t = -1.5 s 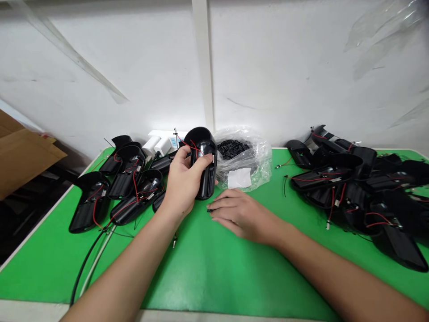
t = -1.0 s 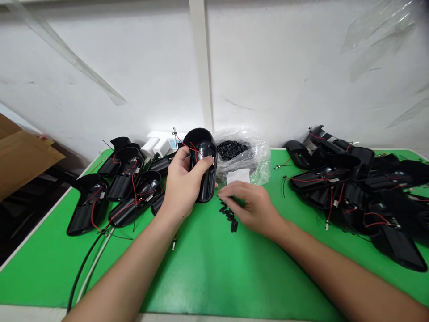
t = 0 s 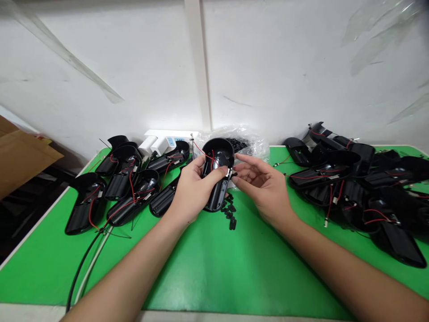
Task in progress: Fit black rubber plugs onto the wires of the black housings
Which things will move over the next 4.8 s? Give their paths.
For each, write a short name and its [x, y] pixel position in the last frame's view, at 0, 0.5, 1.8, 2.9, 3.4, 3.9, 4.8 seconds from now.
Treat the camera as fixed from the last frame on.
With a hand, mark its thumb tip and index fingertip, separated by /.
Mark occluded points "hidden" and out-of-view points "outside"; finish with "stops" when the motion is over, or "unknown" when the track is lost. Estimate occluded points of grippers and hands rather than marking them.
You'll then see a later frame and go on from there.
black housing with red wires: [217, 174] [218, 174] [221, 173] [220, 174] [225, 186] [231, 189] [229, 187]
left hand: [232, 166]/[224, 162] [228, 166]/[223, 164] [232, 170]/[224, 162] [233, 172]/[224, 168] [238, 181]/[237, 184] [249, 218]/[250, 192] [251, 212]/[241, 197]
right hand: [233, 180]/[236, 157] [232, 181]/[239, 154] [232, 181]/[238, 163] [234, 180]/[238, 163] [234, 189]/[237, 147] [233, 206]/[233, 158] [229, 206]/[229, 161]

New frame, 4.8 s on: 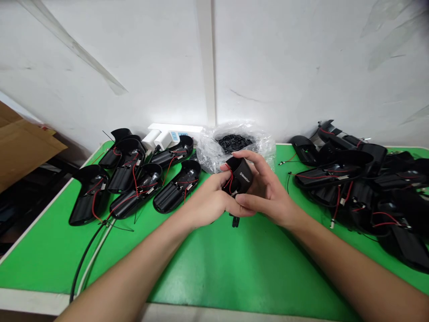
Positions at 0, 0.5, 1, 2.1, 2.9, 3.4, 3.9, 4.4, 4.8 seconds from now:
black housing with red wires: [235, 183] [233, 183] [237, 188] [221, 175] [220, 176] [220, 175] [217, 178] [219, 182] [220, 183]
left hand: [257, 210]/[245, 194] [260, 206]/[249, 192] [265, 208]/[253, 196] [229, 180]/[225, 168] [214, 183]/[219, 175] [214, 184]/[218, 176] [229, 172]/[228, 157] [231, 181]/[228, 147] [232, 183]/[229, 150]
right hand: [234, 202]/[236, 156] [235, 200]/[234, 152] [241, 196]/[239, 154] [248, 178]/[246, 146] [233, 182]/[222, 177] [232, 183]/[222, 176] [233, 189]/[238, 149] [234, 196]/[241, 146] [235, 196]/[242, 146]

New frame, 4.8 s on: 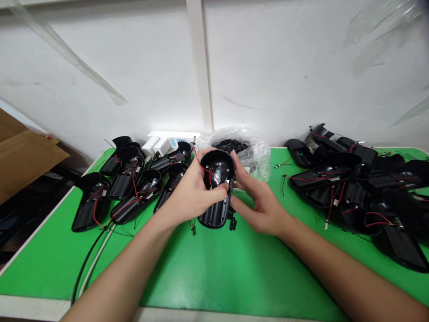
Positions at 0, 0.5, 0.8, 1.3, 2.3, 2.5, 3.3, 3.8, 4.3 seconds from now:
black housing with red wires: [216, 188] [216, 188] [214, 189] [164, 149] [170, 159] stops
black housing with red wires: [322, 175] [322, 175] [322, 175] [322, 175] [322, 175] [332, 172] [268, 70] [200, 159] [203, 157]
left hand: [227, 187]/[224, 157] [229, 185]/[222, 163] [228, 185]/[222, 163] [173, 147]/[152, 129] [251, 168]/[253, 160] [329, 199]/[316, 184] [292, 94]/[284, 106] [220, 177]/[212, 162] [237, 175]/[213, 158]
right hand: [230, 200]/[234, 153] [236, 196]/[234, 154] [234, 196]/[231, 162] [238, 186]/[225, 173] [226, 197]/[215, 191] [227, 200]/[216, 189] [234, 188]/[225, 189] [233, 198]/[231, 199] [233, 195]/[232, 196]

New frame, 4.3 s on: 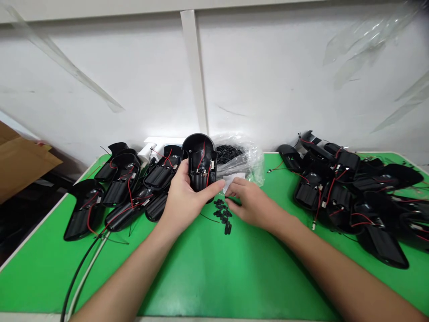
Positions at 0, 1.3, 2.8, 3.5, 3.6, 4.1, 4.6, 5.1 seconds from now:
black housing with red wires: [199, 164] [209, 175] [216, 180] [211, 183] [211, 184] [213, 189] [221, 196] [224, 197]
left hand: [231, 181]/[208, 164] [225, 179]/[214, 175] [223, 181]/[215, 177] [222, 179]/[217, 183] [222, 179]/[217, 184] [225, 182]/[219, 193] [237, 217]/[236, 196] [244, 219]/[238, 203]
right hand: [228, 199]/[228, 201] [226, 188]/[229, 181] [224, 186]/[230, 182] [223, 189]/[227, 184] [223, 188]/[228, 185] [223, 192]/[230, 181] [225, 207]/[226, 166] [225, 212]/[224, 173]

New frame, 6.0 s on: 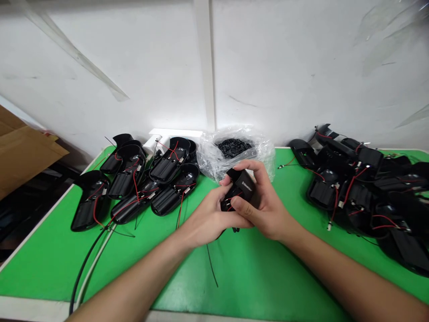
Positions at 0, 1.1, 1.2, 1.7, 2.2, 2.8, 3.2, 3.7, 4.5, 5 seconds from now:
black housing with red wires: [237, 195] [233, 198] [233, 199] [233, 197] [232, 197] [216, 181] [219, 181] [211, 175] [209, 183] [103, 142]
left hand: [258, 222]/[252, 203] [258, 224]/[251, 204] [258, 224]/[251, 204] [255, 219]/[254, 202] [256, 210]/[251, 194] [214, 185]/[215, 175] [218, 188]/[219, 181] [221, 169]/[214, 162] [221, 180]/[215, 170] [140, 140]/[97, 138]
right hand: [231, 204]/[236, 172] [233, 208]/[236, 168] [233, 207]/[235, 167] [234, 201]/[233, 162] [239, 195]/[235, 153] [230, 190]/[219, 171] [234, 179]/[223, 178] [244, 179]/[241, 150] [231, 204]/[227, 166] [231, 200]/[218, 176]

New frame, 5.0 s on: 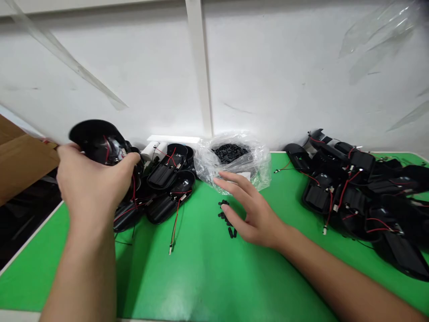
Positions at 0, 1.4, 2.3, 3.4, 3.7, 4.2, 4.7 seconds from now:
black housing with red wires: [102, 152] [143, 131] [152, 143] stops
black housing with red wires: [319, 192] [319, 192] [319, 192] [233, 190] [203, 184] [199, 182] [202, 183]
black rubber plug: hidden hidden hidden hidden hidden [224, 201] [226, 190]
left hand: [138, 148]/[97, 147] [154, 121]/[142, 110] [341, 191]/[312, 177] [247, 178]/[239, 179] [214, 175]/[206, 174] [207, 173]/[201, 173] [211, 174]/[202, 172]
right hand: [228, 206]/[214, 183] [228, 207]/[213, 204] [216, 206]/[211, 188] [221, 214]/[212, 194] [237, 188]/[229, 187] [228, 202]/[223, 204] [228, 193]/[226, 193]

